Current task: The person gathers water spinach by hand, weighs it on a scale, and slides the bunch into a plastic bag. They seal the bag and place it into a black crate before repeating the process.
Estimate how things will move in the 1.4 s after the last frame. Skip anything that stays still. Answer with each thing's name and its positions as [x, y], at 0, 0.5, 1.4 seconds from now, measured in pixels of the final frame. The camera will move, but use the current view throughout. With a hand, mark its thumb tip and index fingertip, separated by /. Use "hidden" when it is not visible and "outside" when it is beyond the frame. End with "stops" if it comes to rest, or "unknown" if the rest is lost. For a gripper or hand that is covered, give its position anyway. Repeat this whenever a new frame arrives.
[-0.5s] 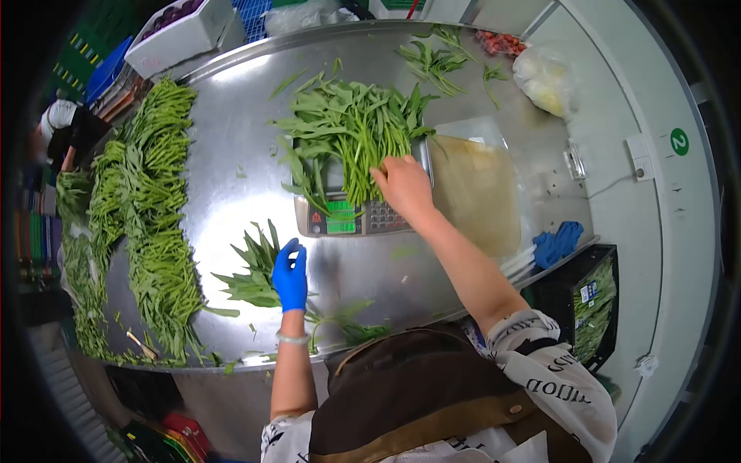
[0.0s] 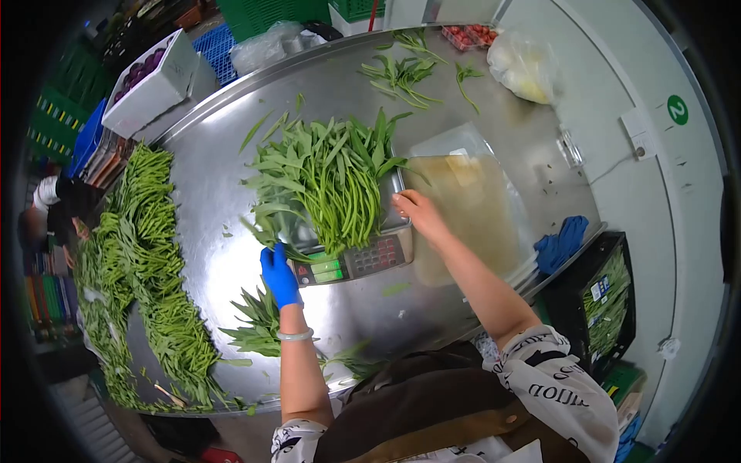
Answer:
bunch of water spinach: [328, 179] [334, 164] [464, 210]
left hand: [279, 244]/[281, 246] [335, 174]/[336, 172] [423, 255]/[414, 250]
right hand: [395, 197]/[395, 200] [359, 182]/[371, 168] [517, 231]/[517, 224]

